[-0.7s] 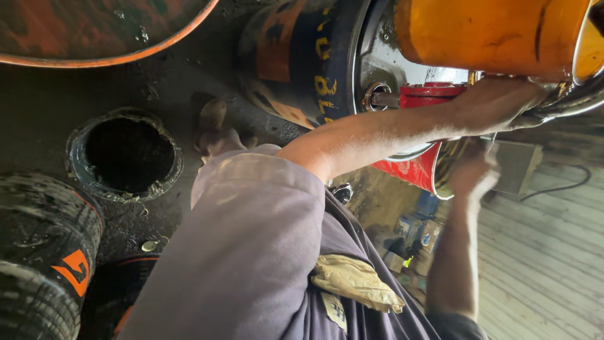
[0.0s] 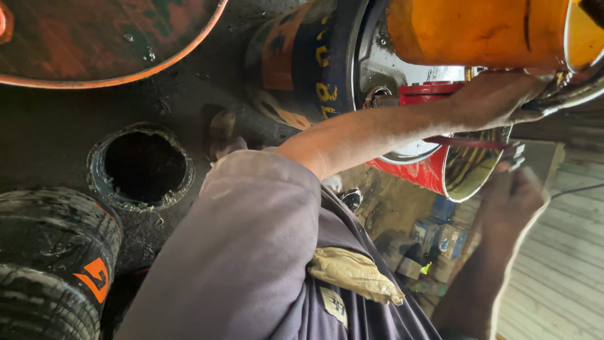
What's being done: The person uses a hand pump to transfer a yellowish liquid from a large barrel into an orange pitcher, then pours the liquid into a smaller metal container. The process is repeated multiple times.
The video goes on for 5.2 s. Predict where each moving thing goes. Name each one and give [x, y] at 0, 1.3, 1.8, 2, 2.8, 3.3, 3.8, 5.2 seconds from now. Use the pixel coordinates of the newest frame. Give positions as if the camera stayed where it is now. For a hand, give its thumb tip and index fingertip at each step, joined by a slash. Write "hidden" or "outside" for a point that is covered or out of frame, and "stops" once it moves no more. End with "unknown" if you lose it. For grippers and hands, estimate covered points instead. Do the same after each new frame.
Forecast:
orange plastic pitcher: [493, 33] [488, 34] [496, 26] [496, 28] [494, 24] [485, 26] [464, 33] [356, 240]
red pump crank handle: [472, 144] [465, 136] [416, 142] [417, 143] [416, 141] [407, 136] [385, 133] hidden
left hand: [541, 116]/[540, 97] [531, 118]/[528, 100] [537, 115]/[540, 95] [533, 118]/[536, 98] [535, 116]/[537, 98] [542, 116]/[542, 92] [522, 80]/[508, 77] [337, 275]/[339, 267]
right hand: [490, 172]/[485, 177] [489, 148]/[494, 153] [364, 155]/[368, 150] [354, 160]/[358, 152] [352, 157]/[358, 152] [351, 152]/[356, 148] [357, 159]/[368, 155] [345, 253]/[336, 260]

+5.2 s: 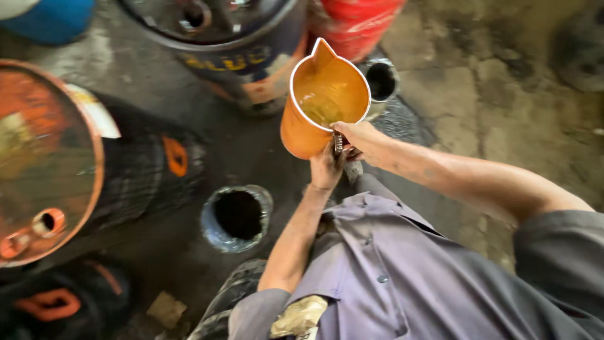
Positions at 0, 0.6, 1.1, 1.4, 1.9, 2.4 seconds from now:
orange plastic pitcher: [325, 104] [410, 96] [433, 98] [425, 93] [425, 86] [425, 86]
left hand: [349, 146]/[342, 139] [412, 128]/[402, 129] [388, 119]/[382, 123] [384, 124]/[381, 128] [337, 188]/[337, 192] [333, 214]/[334, 216]
right hand: [338, 123]/[340, 137] [434, 111]/[431, 125] [453, 97]/[461, 108] [441, 96]/[447, 95] [431, 84]/[440, 79] [430, 80]/[433, 72]

